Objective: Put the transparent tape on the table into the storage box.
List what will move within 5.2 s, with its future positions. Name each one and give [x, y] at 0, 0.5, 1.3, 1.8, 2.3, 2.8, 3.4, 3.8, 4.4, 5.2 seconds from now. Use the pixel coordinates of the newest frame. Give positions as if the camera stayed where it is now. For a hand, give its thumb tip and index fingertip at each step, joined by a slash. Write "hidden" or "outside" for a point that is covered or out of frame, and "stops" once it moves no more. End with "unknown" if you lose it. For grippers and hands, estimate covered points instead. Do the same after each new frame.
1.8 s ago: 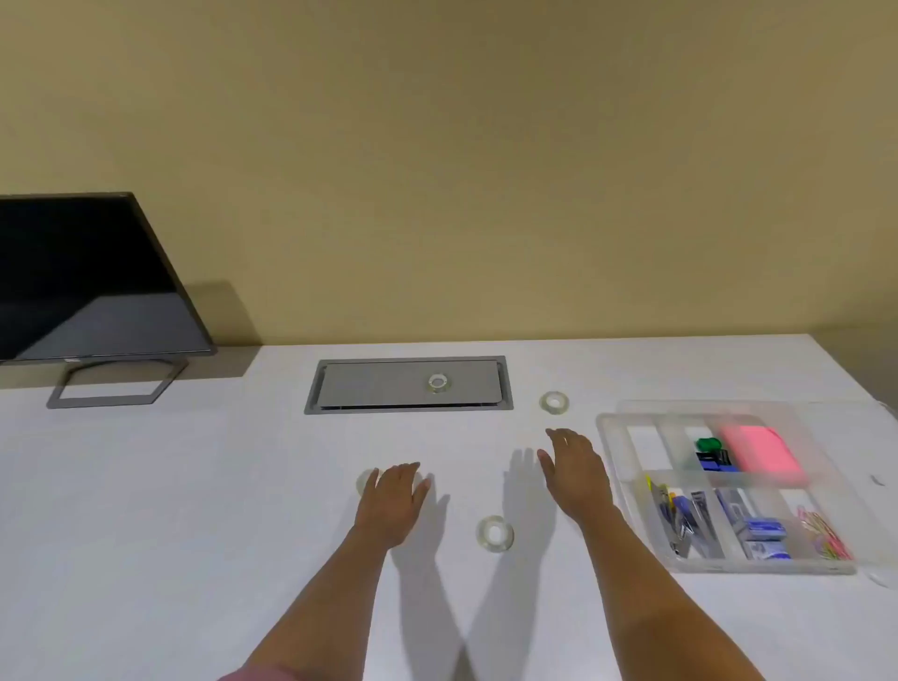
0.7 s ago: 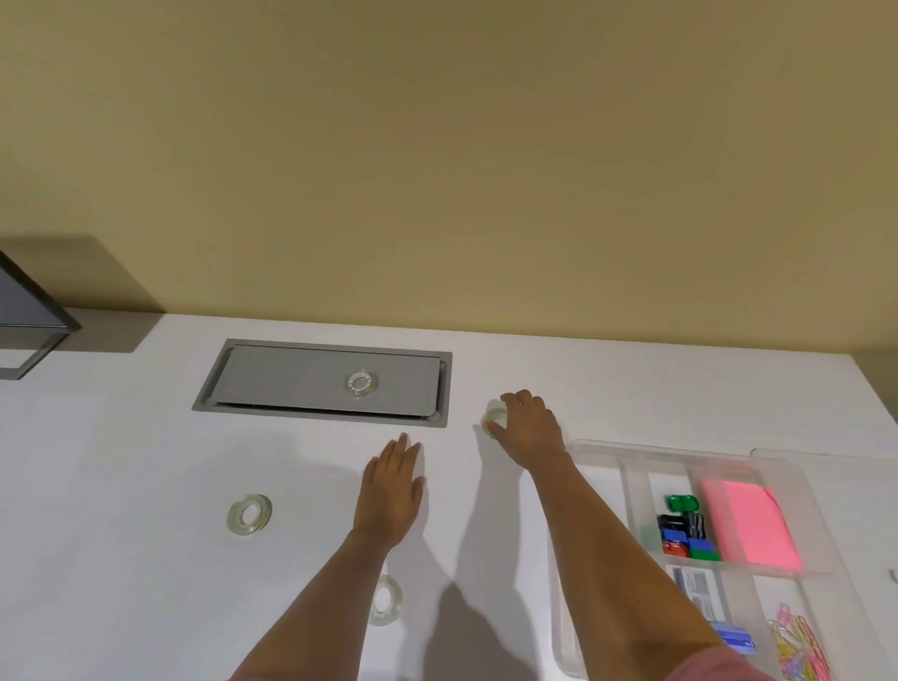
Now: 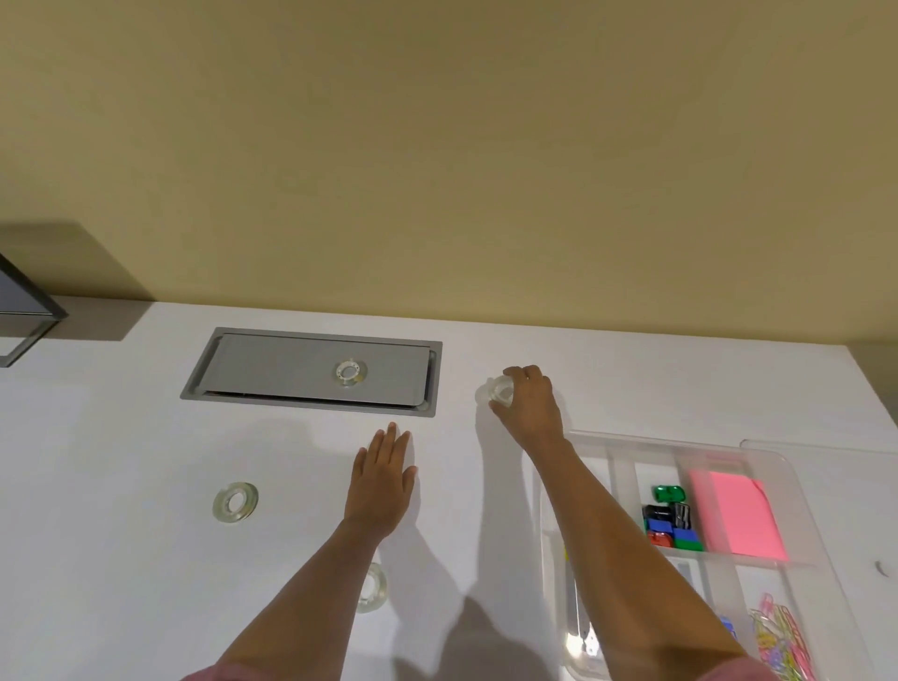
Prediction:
transparent tape roll: [502, 392] [585, 437] [587, 474] [588, 476] [593, 475] stops
transparent tape roll: [349, 372] [349, 372] [349, 372] [349, 372] [349, 372] [349, 372] [343, 378] [378, 368] [527, 431] [573, 470]
left hand: [412, 468]/[403, 445] [421, 486]/[413, 448] [422, 491]/[415, 453] [420, 492]/[415, 453] [408, 480]/[400, 445] [372, 442]/[364, 418] [366, 437]/[352, 404] [360, 438]/[350, 411] [392, 495]/[386, 459] [403, 504]/[397, 471]
right hand: [496, 399]/[508, 372] [581, 454]/[602, 423] [603, 491]/[594, 456] [609, 495]/[595, 476] [566, 440]/[558, 421] [403, 383]/[391, 361] [345, 381]/[335, 359] [375, 369]/[370, 347] [521, 442]/[525, 410] [568, 483]/[578, 448]

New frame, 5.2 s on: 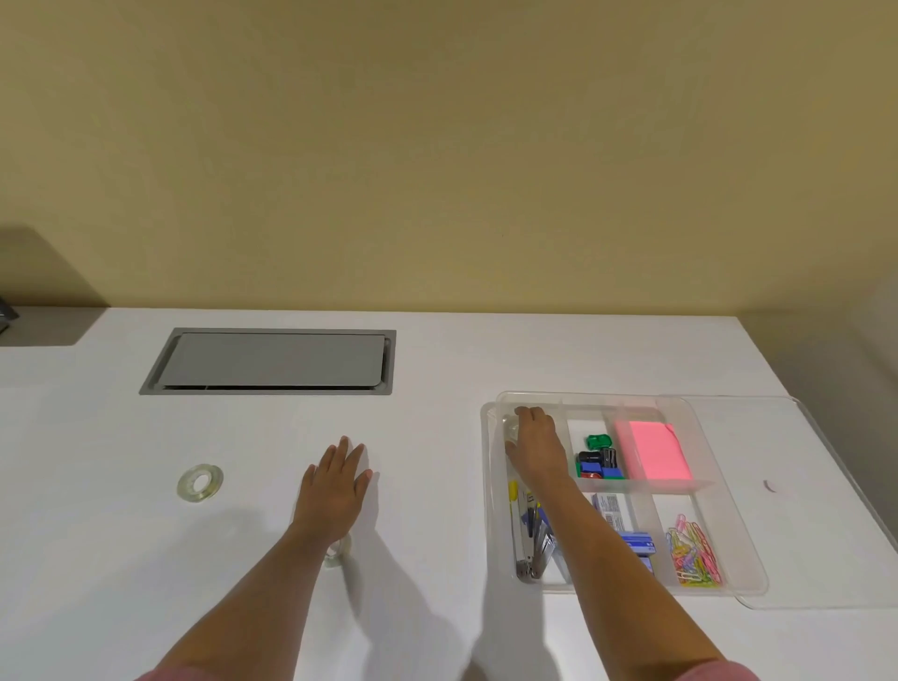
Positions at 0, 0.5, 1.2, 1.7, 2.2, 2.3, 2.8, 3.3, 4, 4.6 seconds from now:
transparent tape roll: [334, 549] [334, 549] [334, 549] [334, 549] [330, 543] [329, 543] [386, 487] [535, 436] [532, 439] [538, 443]
left hand: [364, 469]/[358, 442] [364, 463]/[357, 435] [354, 475]/[347, 449] [298, 539]/[297, 502] [237, 604]/[255, 540] [222, 610]/[252, 542] [249, 577]/[266, 521] [319, 530]/[326, 485] [334, 503]/[338, 467] [263, 543]/[278, 499]
right hand: [511, 438]/[519, 408] [509, 438]/[522, 409] [525, 438]/[531, 421] [430, 481]/[439, 461] [312, 575]/[335, 514] [314, 570]/[326, 515] [374, 501]/[386, 463] [528, 453]/[543, 425] [538, 450]/[540, 426] [400, 437]/[402, 416]

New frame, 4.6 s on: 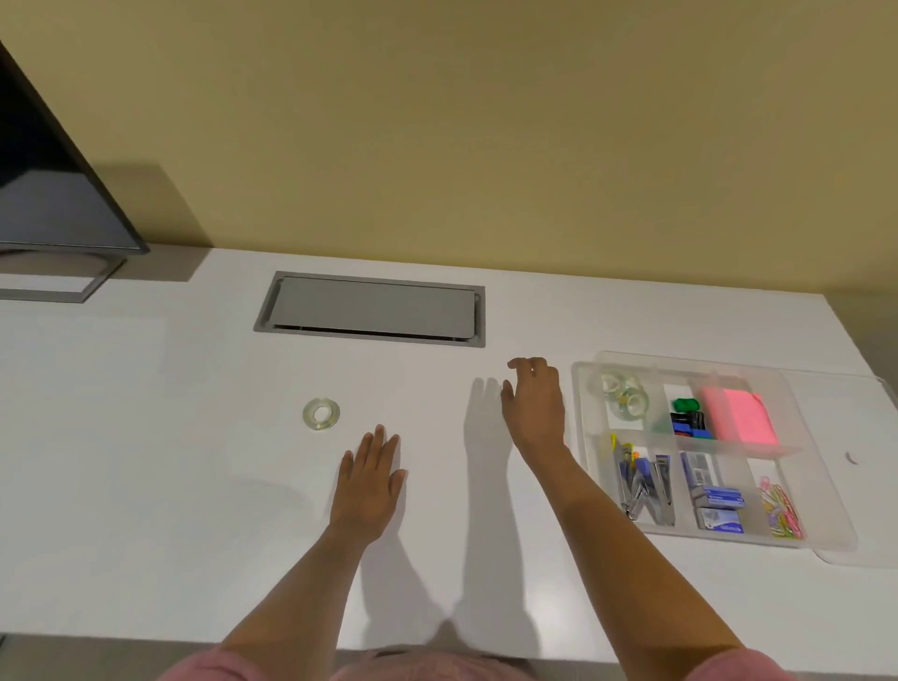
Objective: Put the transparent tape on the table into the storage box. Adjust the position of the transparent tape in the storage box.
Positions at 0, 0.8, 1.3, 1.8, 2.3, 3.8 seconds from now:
transparent tape roll: [321, 413] [319, 413] [322, 413] [401, 370] [602, 358] [620, 402]
left hand: [400, 468]/[391, 434] [285, 464]/[283, 427] [278, 451]/[276, 417] [301, 441]/[289, 409] [441, 433]/[428, 400] [627, 389]/[615, 378]
right hand: [511, 386]/[512, 368] [328, 428]/[327, 387] [325, 424]/[320, 389] [396, 385]/[404, 346] [596, 380]/[607, 347] [645, 392]/[630, 382]

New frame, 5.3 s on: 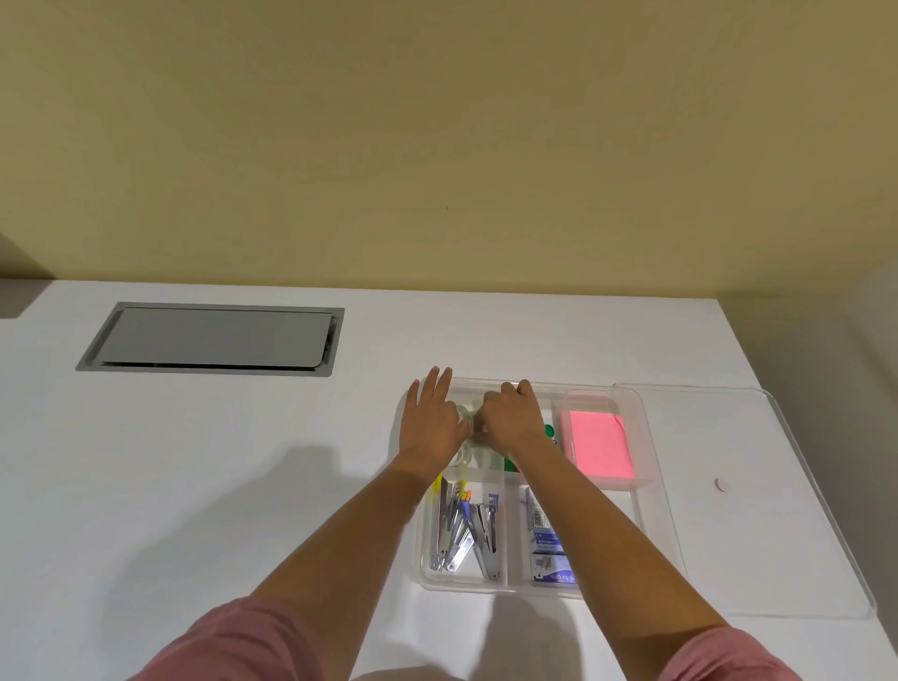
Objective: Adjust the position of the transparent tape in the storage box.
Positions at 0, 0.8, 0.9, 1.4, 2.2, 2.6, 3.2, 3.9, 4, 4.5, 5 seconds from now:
transparent tape roll: [476, 437] [479, 447] [480, 447] [478, 450] [481, 456] [481, 456] [478, 447] hidden hidden hidden hidden
left hand: [468, 411]/[452, 413] [458, 409]/[452, 409] [453, 413]/[452, 413] [449, 411]/[452, 383] [464, 420]/[455, 393] [468, 419]/[454, 396] [460, 434]/[452, 407] [447, 432]/[445, 407] [447, 433]/[445, 408] [452, 431]/[452, 416] [445, 432]/[450, 419]
right hand: [469, 429]/[482, 427] [481, 425]/[495, 419] [483, 416]/[495, 415] [471, 436]/[473, 423] [481, 426]/[478, 403] [473, 421]/[477, 392] [494, 438]/[497, 433] [502, 421]/[496, 420] [504, 421]/[496, 420] [476, 434]/[472, 420] [471, 438]/[466, 424]

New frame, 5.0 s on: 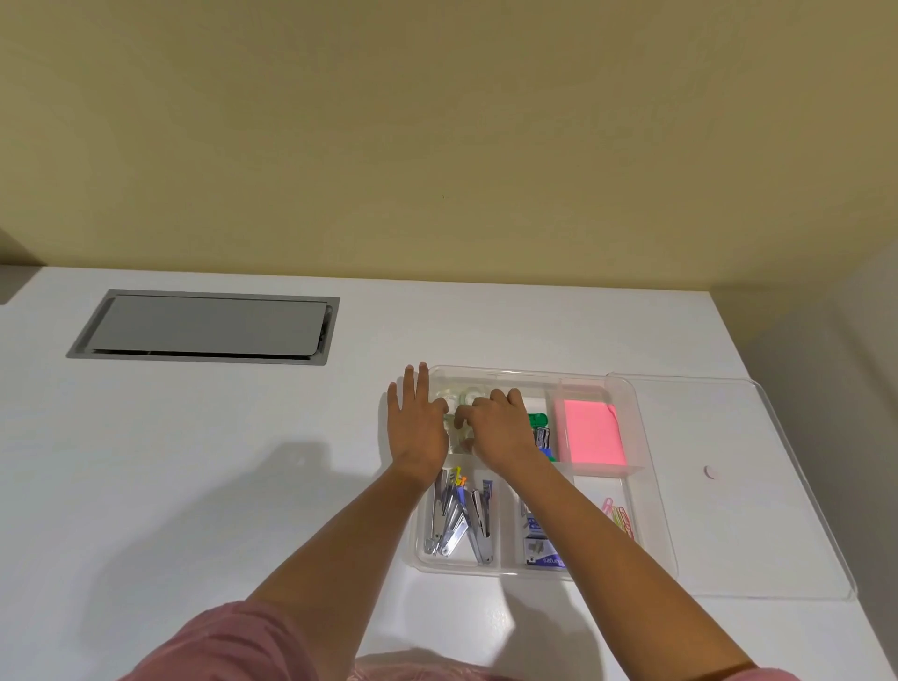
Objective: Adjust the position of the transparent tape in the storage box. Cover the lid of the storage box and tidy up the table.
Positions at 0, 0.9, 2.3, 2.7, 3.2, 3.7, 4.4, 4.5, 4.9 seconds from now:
clear plastic box lid: [709, 476] [709, 476] [709, 476] [709, 476] [709, 476] [709, 476] [722, 481] [734, 478] [844, 373]
left hand: [440, 420]/[445, 408] [453, 408]/[441, 399] [448, 401]/[438, 390] [431, 415]/[425, 398] [456, 440]/[453, 422] [677, 430]/[665, 410] [714, 476]/[648, 457] [713, 468]/[648, 453] [739, 354]/[749, 379]
right hand: [467, 425]/[461, 412] [471, 406]/[462, 391] [485, 399]/[474, 380] [484, 418]/[475, 396] [534, 446]/[534, 422] [742, 448]/[743, 427] [804, 494]/[813, 507] [814, 471]/[833, 500] outside

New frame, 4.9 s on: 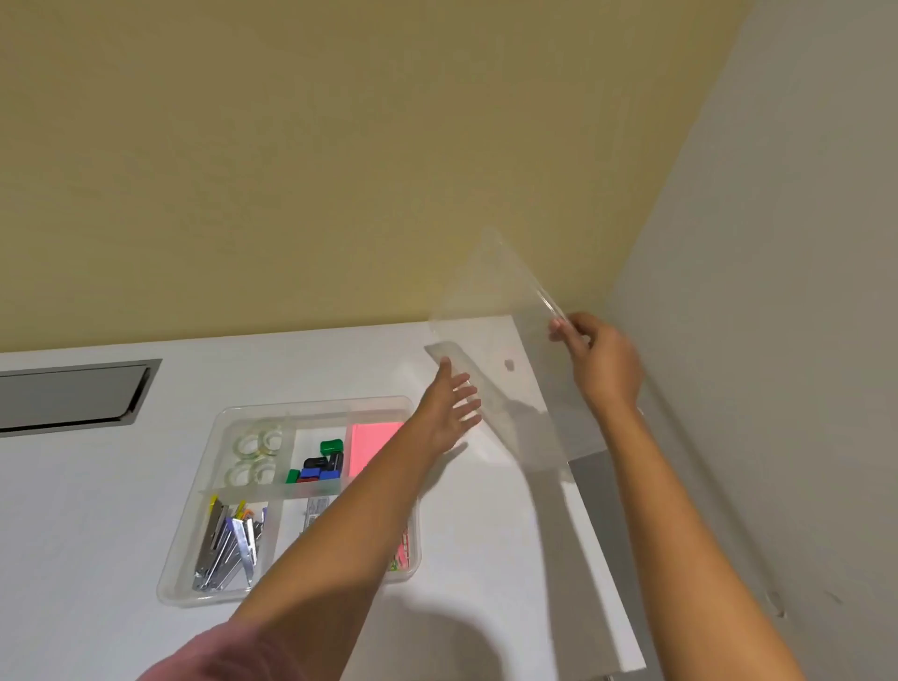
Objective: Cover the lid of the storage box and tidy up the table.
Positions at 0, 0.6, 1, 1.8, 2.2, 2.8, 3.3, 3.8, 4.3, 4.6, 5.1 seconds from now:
clear plastic box lid: [509, 361] [353, 358] [339, 403] [311, 495] [321, 496] [321, 489] [321, 489] [320, 489] [319, 486] [316, 482] [309, 484]
left hand: [450, 358]/[477, 379] [271, 358]/[274, 317] [219, 389]/[233, 366] [180, 438]/[192, 421] [204, 434]/[209, 424] [210, 411]/[221, 416] [216, 404]/[227, 426] [216, 407]/[225, 429] [210, 428]/[214, 434] [193, 475]/[199, 475] [169, 531]/[183, 530]
right hand: [561, 316]/[559, 332] [373, 385]/[377, 358] [442, 356]/[460, 344] [410, 435]/[415, 413] [414, 421]/[420, 417] [406, 399]/[399, 408] [409, 392]/[404, 409] [411, 393]/[407, 408] [405, 417]/[416, 414] [403, 456]/[418, 440] [403, 507]/[422, 489]

